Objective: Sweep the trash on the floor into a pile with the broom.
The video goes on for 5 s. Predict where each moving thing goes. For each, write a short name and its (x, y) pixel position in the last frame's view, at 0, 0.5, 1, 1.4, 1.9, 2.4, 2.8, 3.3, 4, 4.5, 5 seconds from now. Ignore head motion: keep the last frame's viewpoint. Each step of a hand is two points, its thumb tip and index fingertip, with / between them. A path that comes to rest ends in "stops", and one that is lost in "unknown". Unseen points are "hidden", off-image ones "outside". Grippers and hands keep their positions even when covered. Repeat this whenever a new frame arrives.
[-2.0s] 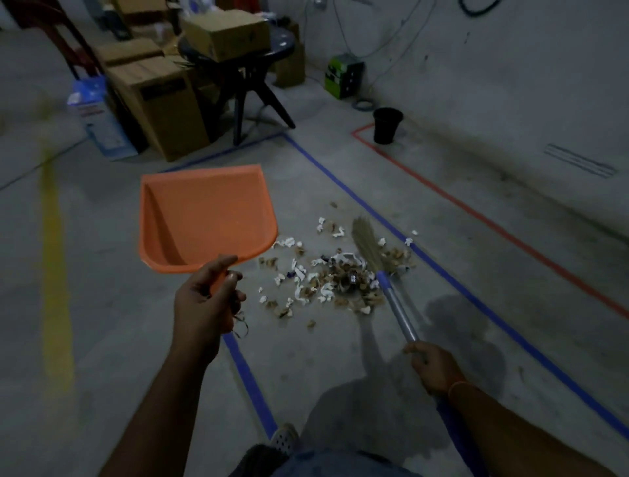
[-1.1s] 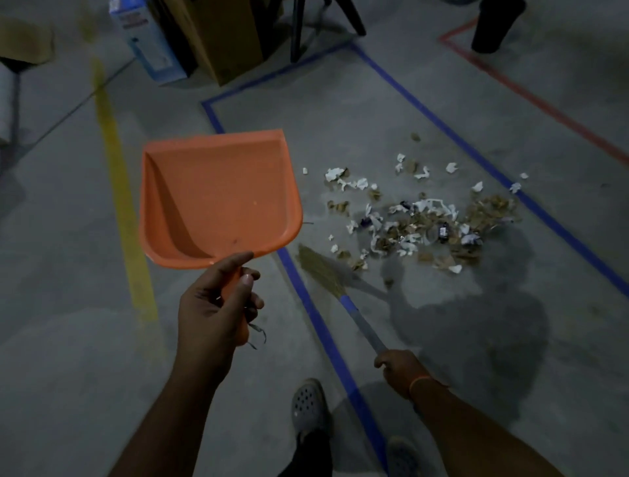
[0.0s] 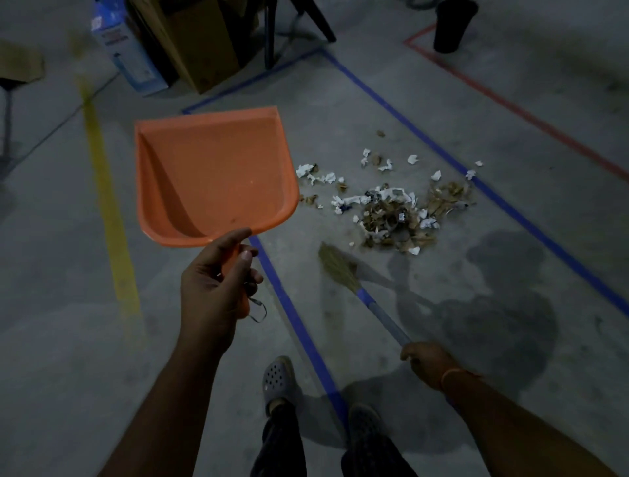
orange dustpan: (216, 178) (165, 170) (87, 137) (65, 116) (71, 88) (120, 80) (149, 37) outside outside outside outside
grass broom with blue and grey handle: (366, 297) (376, 261) (232, 228) (277, 216) (245, 178) (238, 158) (304, 161) (290, 137) (292, 92) (308, 64) (322, 77)
pile of paper scraps and wrappers: (395, 212) (393, 207) (326, 185) (310, 177) (294, 159) (303, 145) (331, 140) (330, 118) (309, 82) (330, 73) (335, 69)
left hand: (246, 254)/(246, 232) (204, 245)/(202, 222) (115, 200)/(117, 184) (86, 170)/(91, 158) (92, 143)/(94, 129) (129, 125)/(133, 114) (157, 83)/(161, 73) (175, 43)/(181, 33) outside outside outside
right hand: (420, 368)/(409, 364) (413, 341)/(405, 338) (255, 278)/(251, 278) (275, 263)/(274, 261) (240, 234)/(240, 235) (233, 194)/(231, 195) (281, 196)/(279, 196) (269, 178)/(263, 169) (256, 129)/(256, 125) (281, 87)/(282, 89) (290, 92)/(291, 92)

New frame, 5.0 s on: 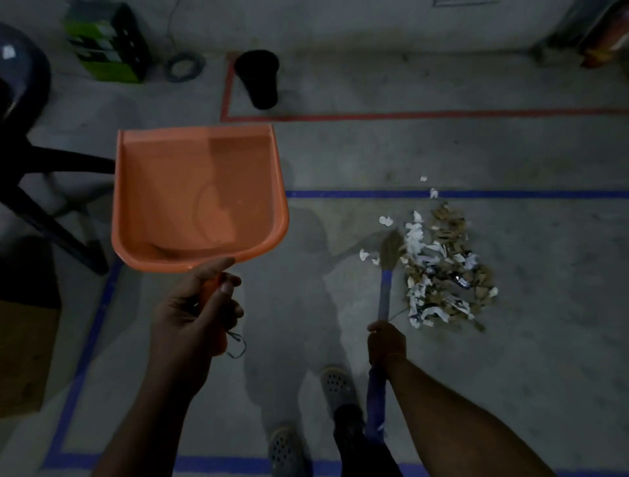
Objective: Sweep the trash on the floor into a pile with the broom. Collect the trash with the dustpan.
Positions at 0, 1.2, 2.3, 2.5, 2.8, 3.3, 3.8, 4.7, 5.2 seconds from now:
orange dustpan: (200, 199) (192, 172) outside outside outside outside outside (375, 9) (434, 104)
grass broom with blue and grey handle: (386, 278) (379, 274) (395, 164) (395, 139) (398, 138) (399, 152) (377, 143) (408, 156) (478, 228)
left hand: (226, 286)/(230, 262) (213, 278)/(221, 252) (311, 70)/(322, 51) (315, 48)/(325, 35) (324, 23)/(335, 13) (343, 1)/outside (309, 4)/outside (334, 59)/(346, 52) (391, 153)/(407, 145)
right hand: (377, 337)/(367, 331) (375, 352)/(368, 347) (356, 211)/(354, 207) (363, 176)/(360, 174) (367, 156)/(365, 156) (365, 168)/(362, 164) (334, 178)/(337, 175) (345, 204)/(376, 198) (421, 285)/(442, 278)

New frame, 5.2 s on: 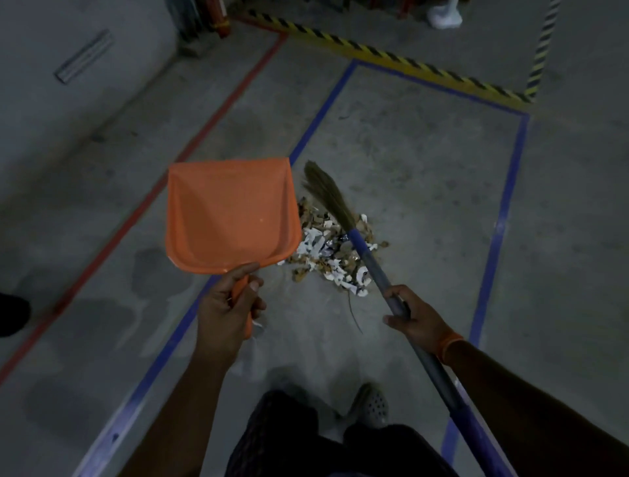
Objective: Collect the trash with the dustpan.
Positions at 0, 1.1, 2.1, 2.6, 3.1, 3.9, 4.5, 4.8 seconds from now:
orange dustpan: (233, 216) (317, 265) (343, 290) (348, 308) (335, 310) (341, 317) (341, 321) (335, 325)
grass broom with blue and grey handle: (358, 241) (387, 254) (390, 261) (397, 267) (411, 283) (408, 295) (411, 298) (417, 299)
left hand: (253, 284)/(258, 267) (310, 289)/(313, 281) (344, 314)/(345, 306) (348, 334)/(350, 326) (334, 335)/(336, 327) (341, 346)/(343, 337) (341, 352)/(343, 343) (332, 357)/(335, 348)
right hand: (385, 321)/(386, 298) (400, 283)/(400, 277) (399, 283)/(400, 277) (404, 284)/(404, 280) (421, 301)/(414, 294) (410, 308)/(409, 301) (411, 301)/(405, 297) (415, 301)/(411, 299)

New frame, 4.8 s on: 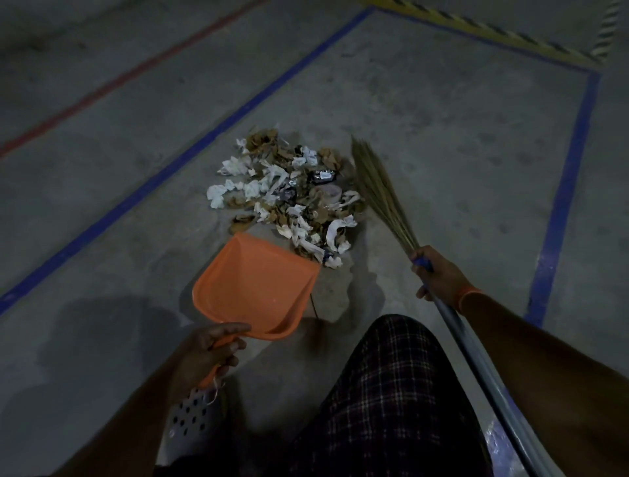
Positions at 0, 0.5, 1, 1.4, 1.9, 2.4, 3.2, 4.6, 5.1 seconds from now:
orange dustpan: (255, 287) (260, 316) (256, 309) (270, 298) (272, 299) (264, 298) (252, 300) (222, 303) (217, 302)
grass broom with blue and grey handle: (423, 263) (421, 263) (425, 285) (425, 313) (413, 348) (405, 364) (400, 370) (409, 306) (389, 295)
pile of paper scraps and wrappers: (288, 194) (288, 194) (286, 217) (271, 240) (256, 261) (249, 276) (240, 300) (215, 288) (212, 275)
left hand: (236, 349)/(247, 331) (235, 379)/(245, 361) (227, 354)/(232, 343) (243, 337)/(253, 326) (254, 331)/(263, 319) (255, 323)/(264, 311) (253, 324)/(261, 312) (209, 338)/(219, 323) (203, 339)/(213, 325)
right hand: (418, 268)/(412, 262) (416, 263)/(407, 253) (421, 288)/(417, 262) (420, 316)/(410, 287) (407, 352)/(395, 321) (399, 365)/(384, 332) (393, 370)/(379, 337) (406, 310)/(387, 296) (387, 298)/(368, 287)

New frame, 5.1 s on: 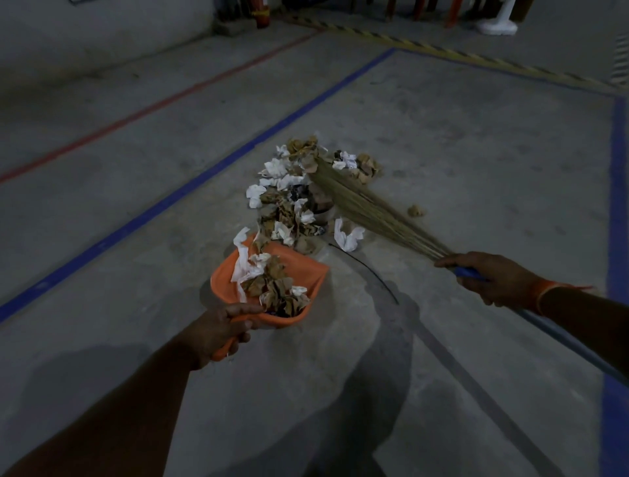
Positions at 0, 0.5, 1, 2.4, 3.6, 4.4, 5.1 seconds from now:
grass broom with blue and grey handle: (466, 272) (438, 245) (450, 282) (460, 280) (445, 312) (458, 277) (408, 248)
pile of paper scraps and wrappers: (293, 216) (296, 208) (292, 212) (297, 224) (284, 239) (277, 242) (275, 242)
left hand: (252, 324)/(262, 310) (245, 313)/(256, 300) (247, 314)/(258, 302) (259, 326)/(268, 312) (251, 328)/(261, 313) stops
right hand: (463, 277)/(440, 264) (437, 249)/(417, 243) (449, 289)/(425, 280) (459, 288)/(436, 275) (441, 319)/(417, 310) (455, 285)/(433, 273) (409, 256)/(389, 250)

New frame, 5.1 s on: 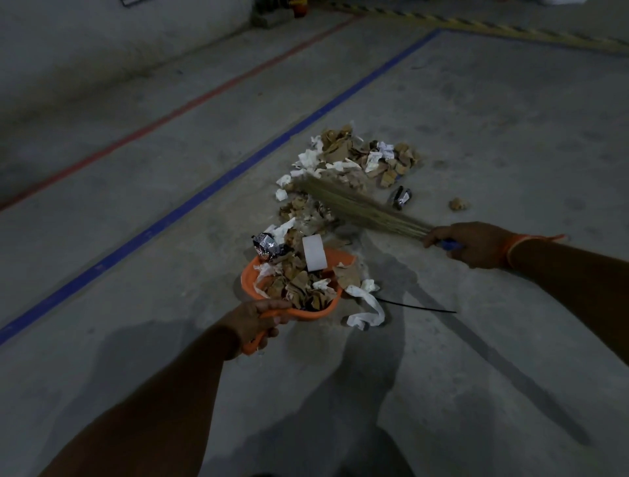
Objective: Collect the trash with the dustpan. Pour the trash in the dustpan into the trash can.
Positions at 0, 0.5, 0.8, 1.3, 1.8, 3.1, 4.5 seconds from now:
orange dustpan: (294, 285) (288, 287) (281, 277) (264, 247) (139, 150) outside outside
grass broom with blue and grey handle: (448, 244) (468, 305) (465, 302) (431, 275) (362, 165) outside outside
pile of paper scraps and wrappers: (307, 234) (295, 263) (285, 258) (263, 229) (133, 132) outside outside
left hand: (279, 320)/(289, 306) (275, 317)/(286, 302) (269, 308)/(280, 292) (254, 276)/(263, 261) (125, 194)/(137, 174) outside outside
right hand: (449, 252)/(427, 246) (474, 315)/(443, 305) (468, 313)/(439, 305) (433, 284)/(407, 278) (372, 184)/(331, 165) outside outside

